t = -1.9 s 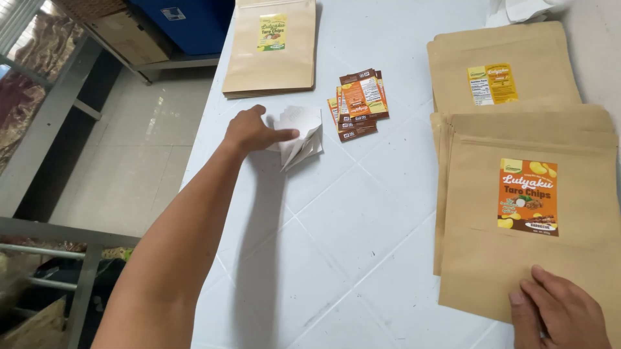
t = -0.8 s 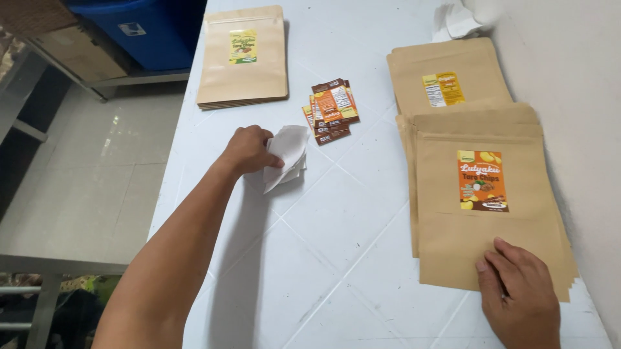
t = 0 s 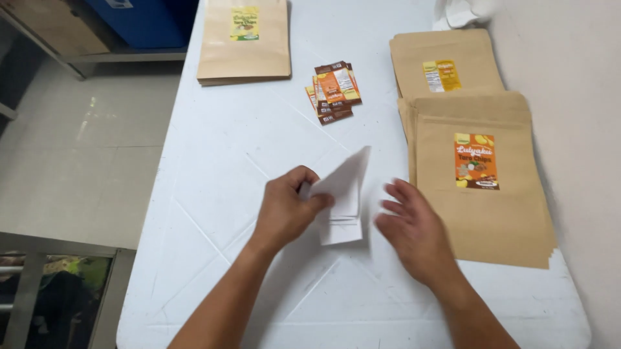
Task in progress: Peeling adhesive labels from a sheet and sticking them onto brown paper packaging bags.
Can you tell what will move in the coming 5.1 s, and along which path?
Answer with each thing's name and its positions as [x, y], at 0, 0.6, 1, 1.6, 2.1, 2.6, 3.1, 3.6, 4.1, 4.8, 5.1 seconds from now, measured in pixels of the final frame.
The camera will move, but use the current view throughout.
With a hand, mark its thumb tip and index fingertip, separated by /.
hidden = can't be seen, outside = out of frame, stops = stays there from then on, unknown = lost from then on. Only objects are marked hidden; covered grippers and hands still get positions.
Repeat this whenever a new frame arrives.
bunch of white backing papers: [342, 197] [379, 204] [343, 210] [324, 200] [329, 204] [320, 197] [374, 45] [361, 35] stops
stack of brown paper bags: [477, 179] [477, 179] [477, 179] [477, 179] [477, 179] [477, 179] [477, 179] [477, 179] [477, 179] [496, 179] [497, 217]
left hand: [328, 202]/[319, 192] [299, 194]/[292, 178] [302, 191]/[315, 186] [327, 211]/[312, 195] [311, 197]/[303, 178] [306, 183]/[293, 169] [317, 188]/[306, 172] [319, 192]/[307, 177] [407, 189]/[383, 162] [534, 200]/[515, 201] [395, 209]/[341, 118]
right hand: [379, 223]/[399, 184] [375, 213]/[381, 188] [347, 211]/[352, 197] [353, 213]/[359, 193] [339, 213]/[352, 195] [331, 192]/[342, 176] [381, 40]/[389, 32] [391, 14]/[398, 9] [522, 200]/[543, 183] [570, 263]/[573, 246] [576, 281]/[610, 261]

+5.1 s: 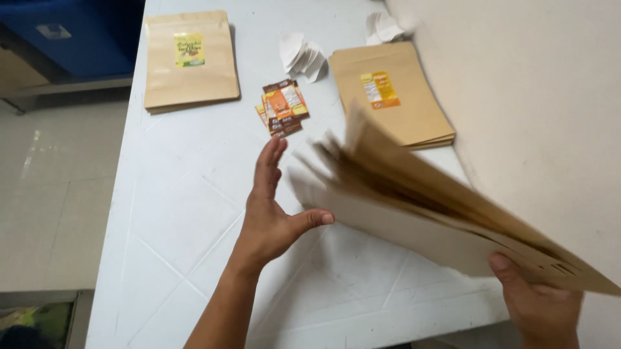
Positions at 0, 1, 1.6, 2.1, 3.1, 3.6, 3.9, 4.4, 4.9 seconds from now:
stack of brown paper bags: [437, 208] [373, 224] [295, 260] [303, 258] [317, 251] stops
single brown paper bag: hidden [371, 219] [288, 252] [298, 253] [317, 247] stops
stack of orange labels: [282, 107] [282, 107] [282, 107] [282, 107] [290, 127] [290, 127] [293, 125] [414, 266] [304, 270]
left hand: [330, 216]/[275, 138] [286, 190]/[289, 143] [256, 184]/[237, 151] [237, 270]/[229, 243] [218, 230]/[215, 218] [216, 229]/[216, 217] [212, 228]/[211, 217] [245, 257]/[235, 233] [269, 281]/[259, 241]
right hand: [494, 257]/[518, 237] [447, 277]/[444, 242] [382, 298]/[386, 281] [360, 260]/[360, 247] [283, 128]/[289, 114] [283, 133]/[284, 103] [287, 119]/[289, 105] [409, 259]/[407, 242] [298, 264]/[300, 229]

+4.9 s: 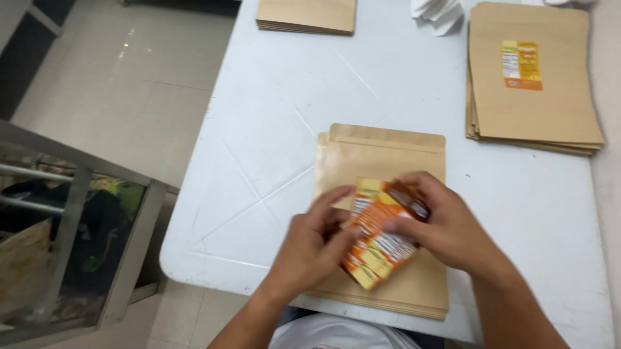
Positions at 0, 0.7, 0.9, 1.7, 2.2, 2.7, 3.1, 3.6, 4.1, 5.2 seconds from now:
stack of orange labels: [380, 233] [243, 202] stops
orange nutrition label: hidden [321, 176] [330, 196] [344, 215] [378, 222] [375, 236] [377, 239] [379, 236] [380, 232] [381, 226]
left hand: [358, 232]/[355, 190] [238, 209]/[203, 178] [316, 227]/[290, 202] [326, 219]/[317, 204] [378, 218]/[382, 211] [399, 228]/[372, 234] [402, 235]/[374, 238] [399, 233]/[374, 236] [400, 229]/[374, 238] [405, 230]/[377, 234]
right hand: [384, 225]/[393, 191] [332, 174]/[340, 158] [347, 204]/[353, 183] [433, 228]/[457, 197] [395, 231]/[398, 220] [409, 238]/[420, 229] [413, 239]/[432, 237] [412, 238]/[434, 241] [413, 235]/[435, 239] [410, 239]/[434, 234]

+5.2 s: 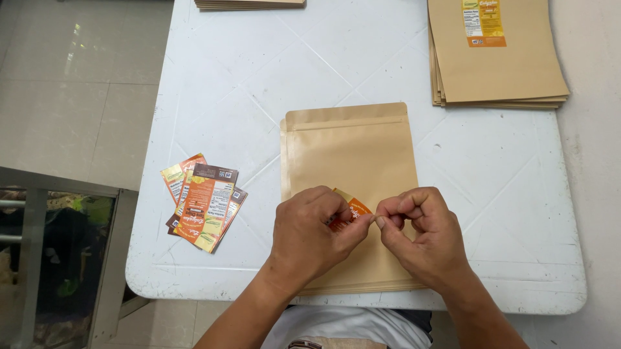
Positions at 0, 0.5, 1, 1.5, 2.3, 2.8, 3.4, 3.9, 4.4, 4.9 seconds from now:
orange nutrition label: [347, 213] [364, 195] [373, 191] [367, 189] [370, 190] [382, 198] [387, 201] [381, 200] [377, 203] [374, 202]
left hand: [371, 215]/[342, 223] [365, 202]/[354, 190] [376, 223]/[377, 221] [370, 219]/[371, 219] [370, 221]/[365, 228] [367, 221]/[367, 228] [365, 226]/[362, 236] [376, 231]/[371, 236] [381, 237]/[378, 238] [380, 237]/[383, 233]
right hand: [380, 222]/[402, 215] [398, 217]/[425, 206] [392, 221]/[417, 216] [384, 219]/[402, 225] [387, 224]/[411, 222] [385, 222]/[408, 224] [384, 231]/[400, 232] [391, 233]/[417, 228] [397, 237]/[427, 227] [398, 229]/[420, 220]

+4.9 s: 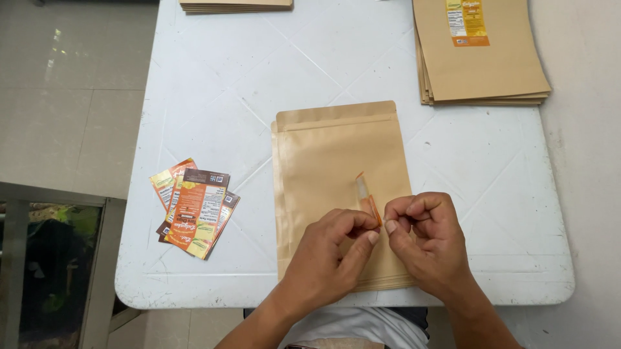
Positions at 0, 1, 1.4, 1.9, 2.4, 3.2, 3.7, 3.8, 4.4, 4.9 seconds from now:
orange nutrition label: [367, 201] [358, 211] [350, 193] [351, 177] [351, 176] [351, 175] [351, 176] [352, 175] [353, 176] [354, 166]
left hand: [374, 235]/[377, 231] [364, 229]/[375, 222] [349, 181]/[340, 174] [343, 174]/[328, 139] [346, 190]/[336, 170] [347, 196]/[336, 172] [348, 196]/[336, 172] [348, 196]/[336, 171] [326, 171]/[315, 136] [333, 164]/[306, 126]
right hand: [392, 226]/[413, 217] [365, 236]/[351, 226] [361, 197]/[364, 206] [364, 186]/[375, 191] [365, 185]/[377, 190] [366, 184]/[377, 190] [358, 140]/[378, 148] [359, 138]/[378, 145] [367, 150]/[370, 153] [363, 156]/[364, 153]

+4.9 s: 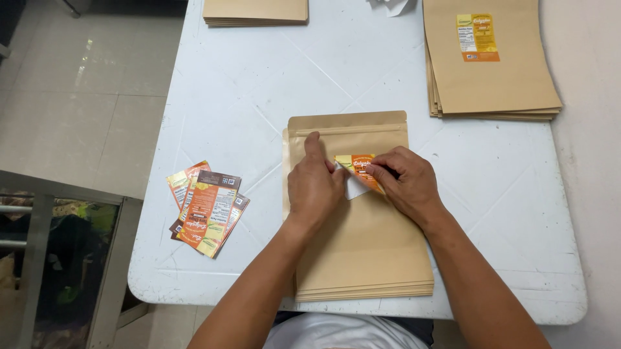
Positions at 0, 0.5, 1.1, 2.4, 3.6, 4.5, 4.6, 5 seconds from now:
single brown paper bag: [357, 201] [357, 201] [357, 201] [547, 114] [492, 124] stops
orange nutrition label: [361, 174] [357, 185] [350, 184] [545, 92] [493, 115] stops
orange nutrition label: [210, 214] [210, 214] [210, 214] [210, 214] [235, 203] [335, 232] [334, 234] [339, 237]
single white backing paper: [353, 185] [326, 237] [240, 92] stops
left hand: [341, 172]/[316, 135] [295, 240]/[295, 201] [234, 114]/[193, 95] [280, 207]/[276, 186] [226, 212]/[240, 200] [357, 220]/[338, 222] [356, 223]/[334, 223] [363, 230]/[336, 225]
right hand: [371, 166]/[372, 163] [365, 173]/[370, 169] [328, 216]/[339, 172] [572, 205]/[555, 187] [400, 220]/[408, 201] [367, 238]/[367, 220] [376, 235]/[380, 220] [378, 235]/[390, 218]

